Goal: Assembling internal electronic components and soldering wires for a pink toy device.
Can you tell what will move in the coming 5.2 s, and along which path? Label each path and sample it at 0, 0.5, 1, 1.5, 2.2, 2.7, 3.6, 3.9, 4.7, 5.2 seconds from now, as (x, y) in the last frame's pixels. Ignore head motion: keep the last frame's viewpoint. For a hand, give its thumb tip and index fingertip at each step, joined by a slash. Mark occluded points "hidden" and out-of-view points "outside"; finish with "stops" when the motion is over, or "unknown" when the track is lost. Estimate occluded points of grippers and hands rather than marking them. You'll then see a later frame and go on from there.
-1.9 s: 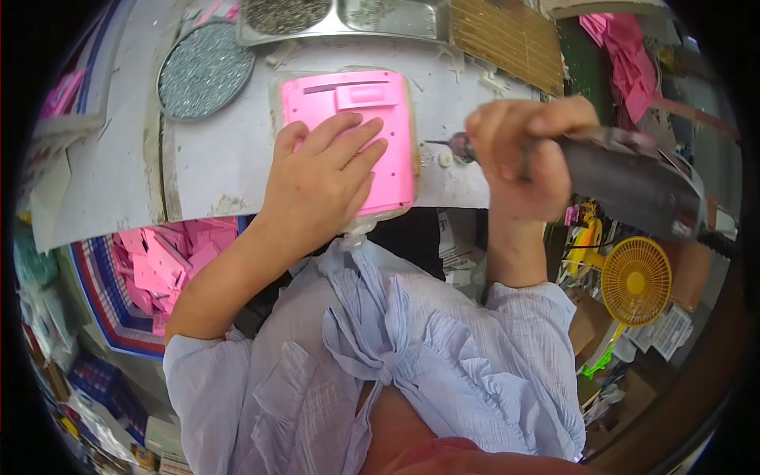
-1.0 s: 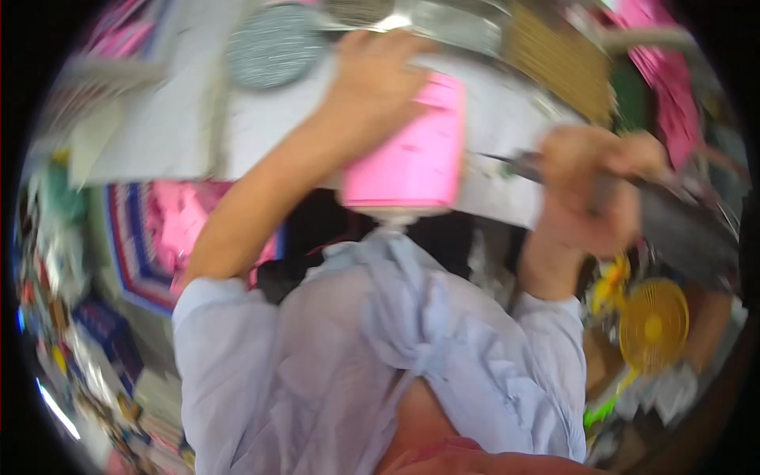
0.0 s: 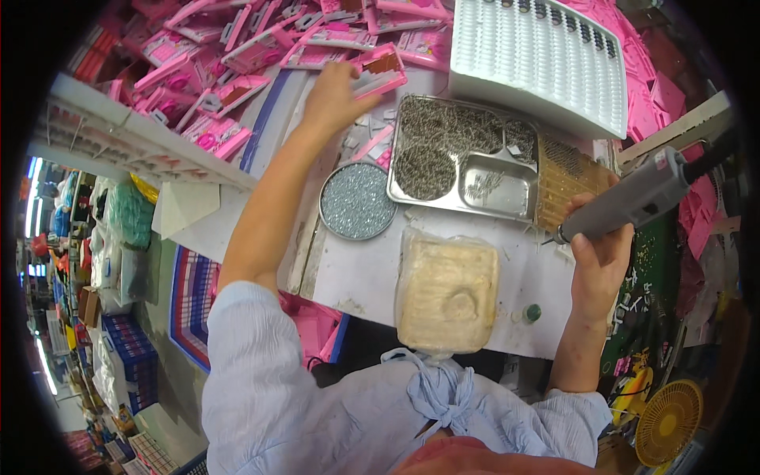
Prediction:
gray electric screwdriver: (623, 202) (582, 108) stops
open pink toy case with circuit board: (374, 74) (358, 61) (457, 335) (454, 295) (450, 293) stops
left hand: (373, 89)/(355, 74) (307, 47)/(301, 28) (405, 282)/(394, 262) (412, 332)/(436, 313) (421, 342)/(433, 326) (454, 293)/(461, 280) (461, 288)/(465, 282) (439, 283)/(441, 278) (423, 282)/(426, 277) (450, 298)/(459, 287)
right hand: (576, 235)/(609, 179) (536, 266)/(536, 230) (507, 265)/(469, 242) (489, 297)/(488, 278) (486, 274)/(492, 274) (491, 283)/(494, 276) (480, 292)/(480, 283) (474, 283)/(479, 281) (476, 288)/(474, 277) (489, 291)/(477, 277)

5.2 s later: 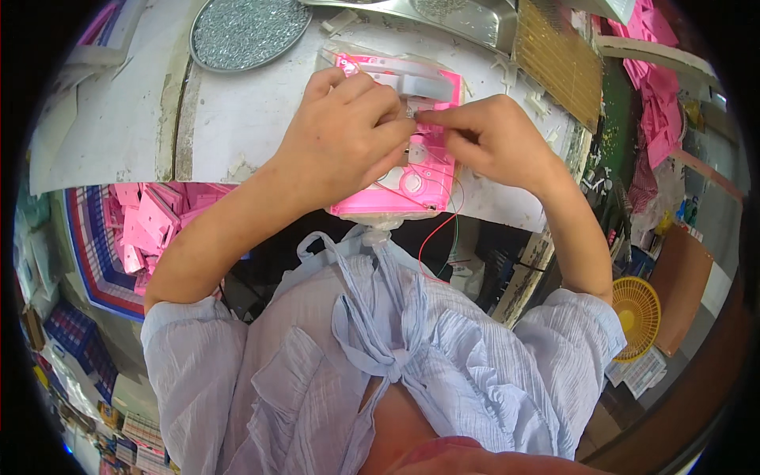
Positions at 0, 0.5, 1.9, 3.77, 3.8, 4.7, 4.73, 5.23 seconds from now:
open pink toy case with circuit board: (395, 135) (394, 141) (389, 133) (381, 141) stops
left hand: (394, 146)/(409, 129) (380, 140)/(404, 122) (330, 225)/(330, 211) (334, 218)/(330, 206) (335, 219)/(331, 207) (331, 215)/(333, 200) stops
right hand: (450, 138)/(429, 118) (465, 197)/(475, 158) (345, 224)/(350, 200) unknown

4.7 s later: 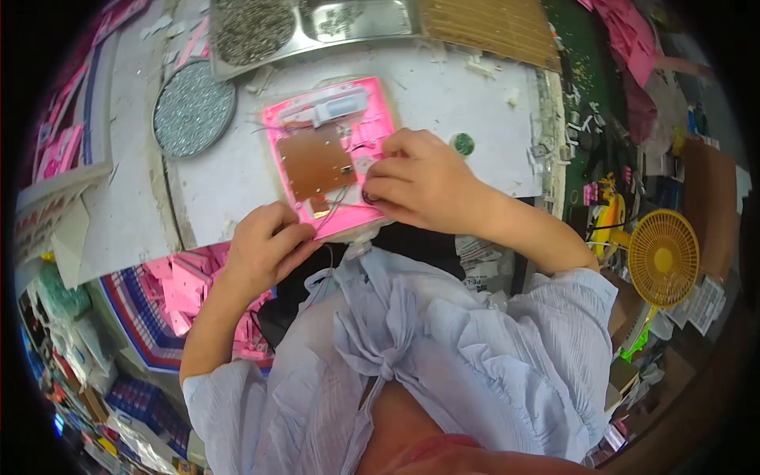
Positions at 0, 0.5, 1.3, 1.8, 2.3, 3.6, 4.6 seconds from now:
white plastic latch: (482, 67) (487, 70) (512, 91) (517, 92) (429, 179) (475, 162) (373, 159)
left hand: (317, 243)/(311, 230) (312, 247)/(308, 228) (352, 6)/(347, 1) (377, 15)/(381, 2) (356, 185)/(377, 181) (379, 170)/(380, 160) (345, 152)/(348, 142)
right hand: (386, 202)/(377, 189) (489, 80)/(489, 60) (501, 103)/(505, 91) (495, 106)/(502, 99) (428, 195)/(415, 172) (479, 183)/(461, 152) (409, 172)/(390, 153)

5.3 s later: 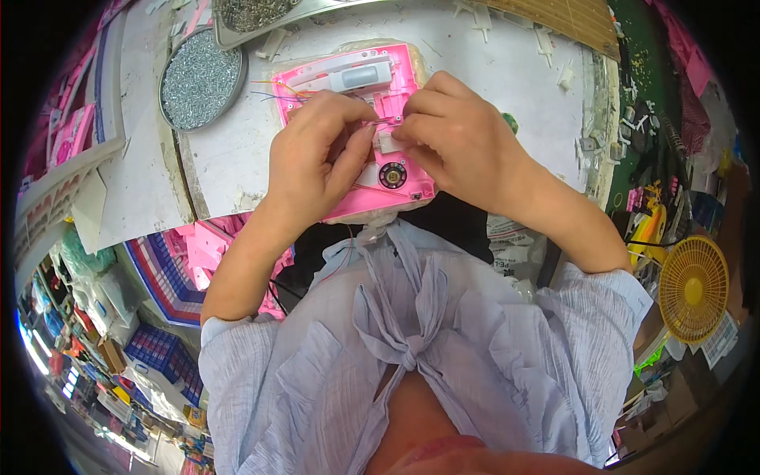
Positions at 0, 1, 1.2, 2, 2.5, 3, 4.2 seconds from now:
open pink toy case with circuit board: (355, 133) (373, 126) (355, 139) stops
small gray metal solenoid: hidden (606, 123) (484, 133) (564, 150) (576, 148) (546, 140) (418, 153)
left hand: (371, 137)/(369, 123) (383, 168)/(393, 137) (461, 141)/(449, 122) (597, 50)/(584, 34) (587, 38)/(576, 26) (594, 41)/(584, 30) (384, 181)/(381, 159)
right hand: (413, 148)/(405, 137) (595, 130)/(596, 108) (501, 145)/(503, 110) (575, 173)/(574, 146) (567, 164)/(584, 139) (537, 158)/(552, 124) (423, 179)/(409, 124)

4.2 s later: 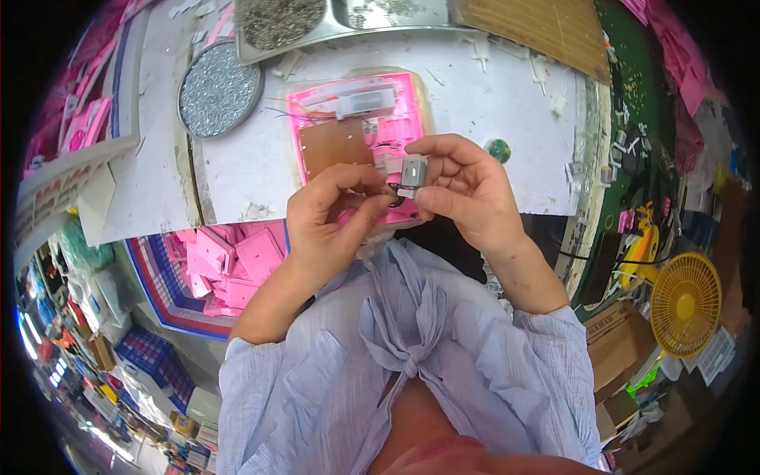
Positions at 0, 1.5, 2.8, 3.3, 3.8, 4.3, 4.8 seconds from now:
small gray metal solenoid: (413, 173) (394, 191) (404, 134) hidden hidden hidden (375, 148)
left hand: (382, 198)/(380, 178) (371, 206)/(364, 189) (328, 169)/(326, 161) (331, 172)/(323, 164) (322, 175)/(313, 170) (322, 177)/(314, 170) (315, 166)/(307, 156)
right hand: (417, 197)/(406, 147) (410, 205)/(407, 187) (415, 144)/(410, 122) (343, 155)/(342, 145) (340, 141)/(328, 131) (312, 134)/(309, 121) (389, 141)/(379, 134)

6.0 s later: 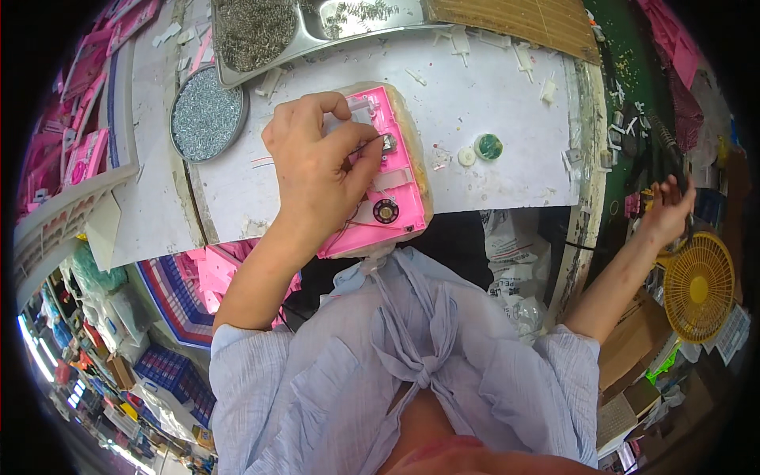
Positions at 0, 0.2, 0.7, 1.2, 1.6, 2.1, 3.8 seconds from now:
black soldering iron: (672, 166) (677, 255) (482, 190) (476, 189) (474, 201) (472, 198) (486, 198)
right hand: (691, 190)/(686, 176) (678, 232)/(679, 221) (468, 199)/(479, 175) (458, 197)/(469, 174) (456, 205)/(466, 190) (454, 201)/(464, 188) (468, 202)/(483, 187)

